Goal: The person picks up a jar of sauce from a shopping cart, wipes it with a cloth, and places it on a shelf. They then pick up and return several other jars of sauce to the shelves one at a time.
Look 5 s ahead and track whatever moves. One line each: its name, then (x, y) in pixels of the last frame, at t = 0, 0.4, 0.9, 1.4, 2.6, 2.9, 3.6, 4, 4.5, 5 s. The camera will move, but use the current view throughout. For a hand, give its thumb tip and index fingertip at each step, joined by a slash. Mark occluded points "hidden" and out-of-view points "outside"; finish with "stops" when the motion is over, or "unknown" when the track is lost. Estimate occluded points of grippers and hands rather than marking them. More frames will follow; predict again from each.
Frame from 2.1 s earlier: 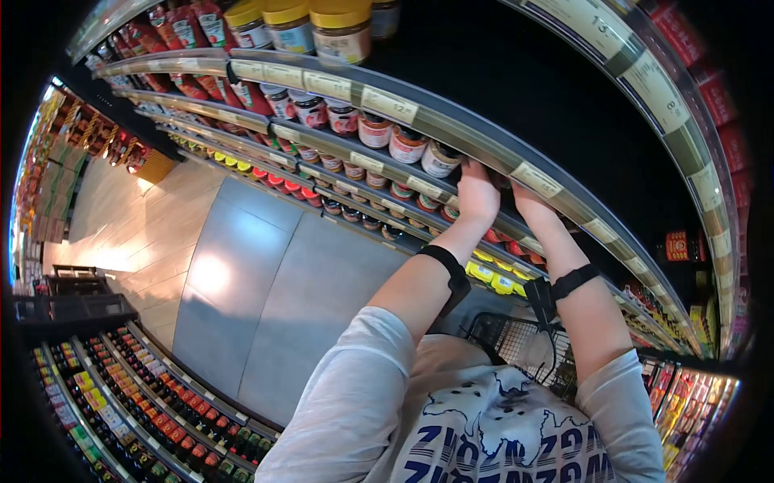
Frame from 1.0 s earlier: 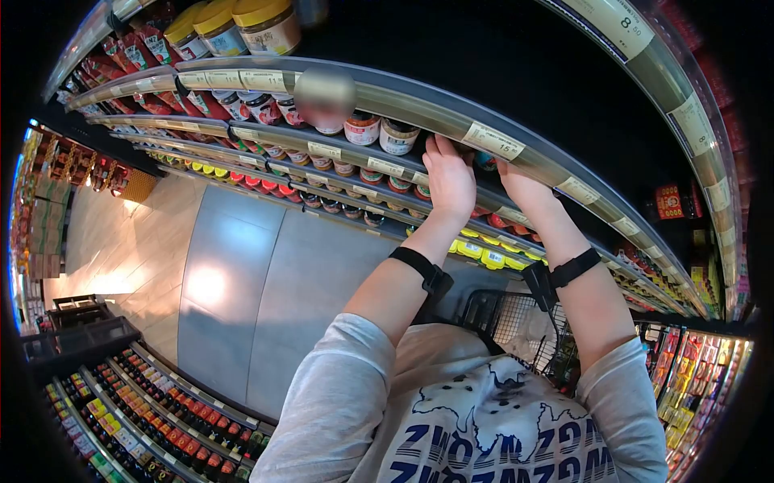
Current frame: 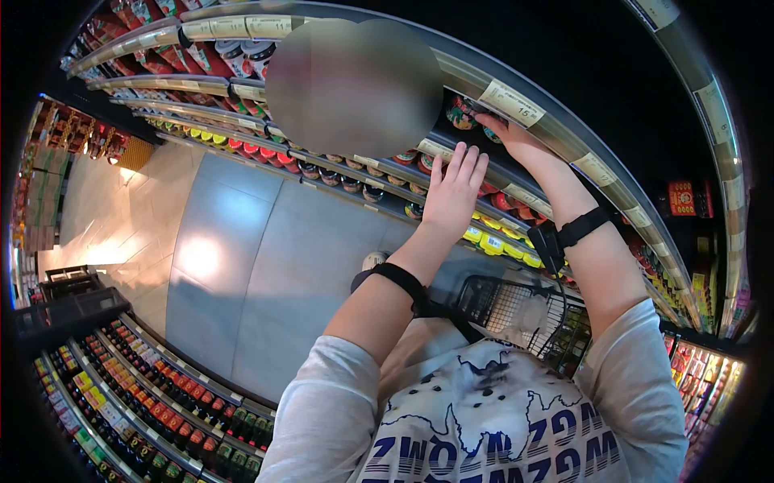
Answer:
dark sauce jar with teal label: (492, 128) (486, 128) (472, 124) (471, 121) hidden hidden hidden hidden hidden hidden
right hand: (476, 118)/(494, 92) (470, 119)/(491, 90) (449, 110)/(472, 83) (464, 126)/(479, 105) (507, 102)/(505, 93) (503, 96)/(499, 90) (586, 404)/(594, 400) (581, 432)/(594, 436) (585, 426)/(594, 424) (596, 438)/(600, 435)

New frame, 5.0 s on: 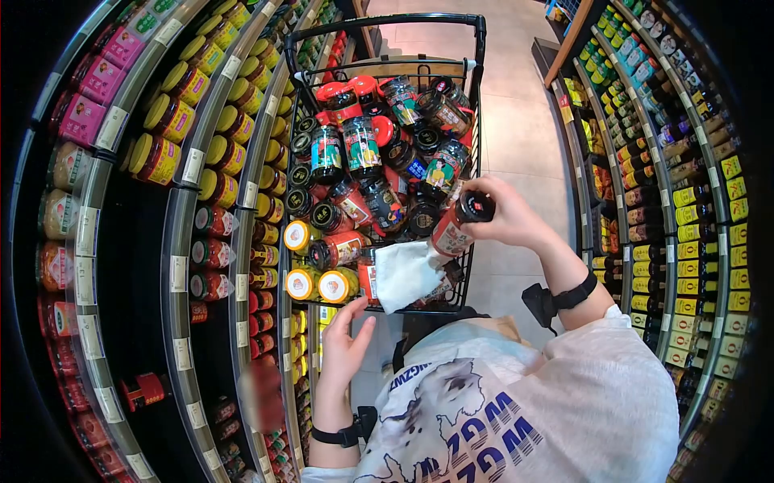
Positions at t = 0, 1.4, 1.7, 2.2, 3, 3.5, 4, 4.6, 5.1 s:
black-lidded sauce jar with red label: (461, 223) (411, 270) (408, 267) (393, 266) (390, 265) (378, 286) (338, 380) (345, 476) (368, 472)
left hand: (372, 321)/(362, 299) (402, 299)/(404, 271) (405, 296)/(394, 267) (399, 291)/(361, 258) (404, 292)/(361, 258) (411, 313)/(366, 272) (373, 397)/(320, 369) (379, 471)/(343, 457) (397, 469)/(372, 458)
right hand: (467, 228)/(466, 195) (407, 229)/(399, 221) (411, 206)/(397, 211) (405, 235)/(400, 227) (396, 240)/(391, 222) (399, 256)/(390, 234) (343, 337)/(339, 320) (346, 458)/(340, 441) (373, 460)/(370, 443)

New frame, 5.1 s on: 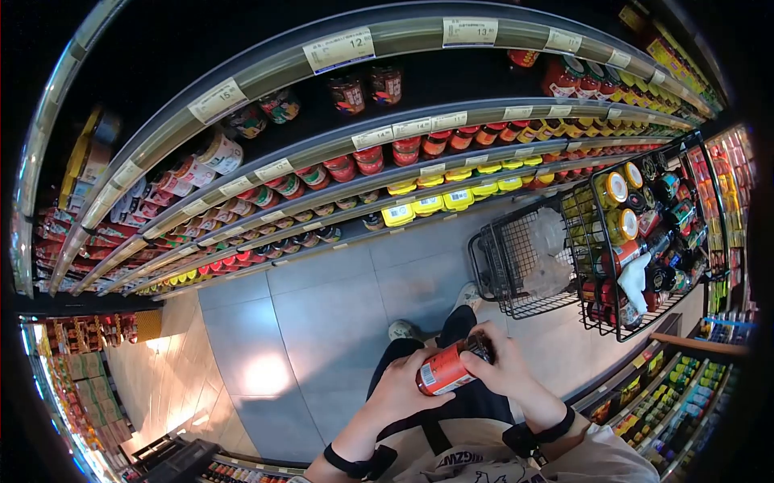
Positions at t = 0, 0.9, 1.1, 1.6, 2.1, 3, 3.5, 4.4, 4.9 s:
black-lidded sauce jar with red label: (453, 366) (453, 366) (443, 367) (416, 370) (390, 373) (366, 379) (358, 380) stops
left hand: (451, 395)/(440, 351) (448, 390)/(440, 353) (439, 394)/(430, 356) (417, 398)/(403, 358) (395, 400)/(379, 363) (372, 404)/(356, 370) (364, 406)/(349, 374) (355, 404)/(338, 373) (358, 406)/(343, 374)
right hand: (461, 358)/(473, 336) (462, 354)/(471, 341) (452, 354)/(462, 341) (420, 357)/(433, 342) (389, 360)/(401, 346) (361, 366)/(375, 351) (353, 368)/(367, 352) stops

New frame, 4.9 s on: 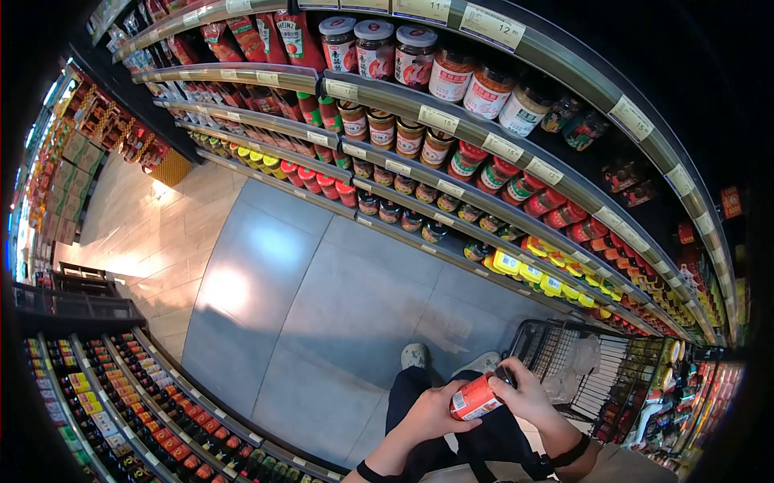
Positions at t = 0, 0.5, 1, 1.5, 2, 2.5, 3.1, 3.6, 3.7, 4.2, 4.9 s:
black-lidded sauce jar with red label: (481, 395) (491, 398) (497, 397) (539, 385) (617, 336) (621, 206) outside outside outside outside outside
left hand: (479, 423)/(471, 385) (489, 427)/(481, 387) (492, 428)/(485, 386) (534, 420)/(530, 371) (605, 378)/(606, 319) (628, 276)/(569, 104) (516, 146)/(503, 31) (481, 174)/(500, 97) (464, 163)/(483, 90) (453, 82)/(469, 33) (480, 17)/outside
right hand: (489, 382)/(498, 369) (503, 384)/(512, 371) (508, 384)/(518, 369) (556, 372)/(563, 354) (644, 321)/(641, 303) (667, 174)/(635, 170) outside outside outside outside outside

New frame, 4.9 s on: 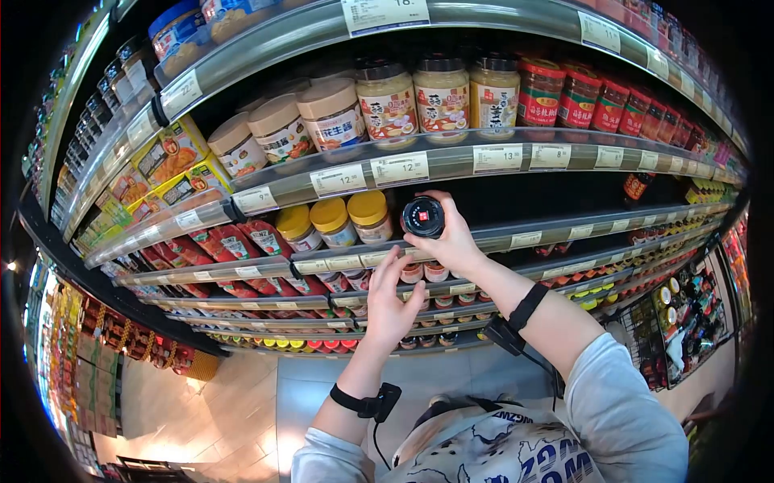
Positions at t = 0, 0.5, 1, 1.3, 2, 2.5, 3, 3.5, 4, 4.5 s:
dark sauce jar with teal label: hidden hidden hidden hidden hidden (705, 302) (705, 302) (702, 301) (714, 304) (710, 327)
left hand: (420, 285)/(410, 258) (424, 275)/(404, 238) (422, 272)/(402, 229) (407, 268)/(398, 232) (421, 266)/(405, 236) (594, 314)/(594, 310) (669, 317)/(670, 313) (677, 308)/(678, 305) (686, 308)/(687, 305) (706, 335)/(716, 307)
right hand: (407, 236)/(424, 193) (410, 239)/(422, 197) (418, 241)/(428, 195) (398, 216)/(408, 189) (448, 226)/(459, 188) (655, 328)/(654, 323) (706, 337)/(708, 334) (705, 290)/(714, 299) (714, 304)/(723, 299) (717, 325)/(730, 313)

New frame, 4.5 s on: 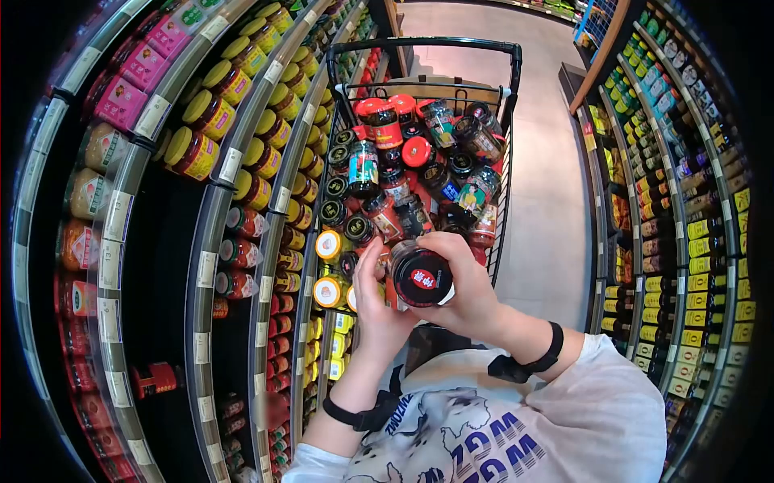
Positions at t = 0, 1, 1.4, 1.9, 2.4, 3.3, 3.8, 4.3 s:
dark sauce jar with teal label: (418, 275) (396, 303) (286, 392) (257, 477) (241, 473) (246, 468) hidden hidden
left hand: (426, 293)/(384, 243) (385, 359)/(354, 281) (305, 423)/(263, 400) (270, 481)/outside (268, 479)/outside (270, 475)/(248, 475) (268, 478)/(248, 478) (301, 446)/(294, 438)
right hand: (410, 306)/(416, 249) (388, 278)/(392, 268) (269, 409)/(259, 383) outside outside/(232, 474) (242, 480)/(234, 468) outside/(232, 479) (329, 411)/(329, 405)

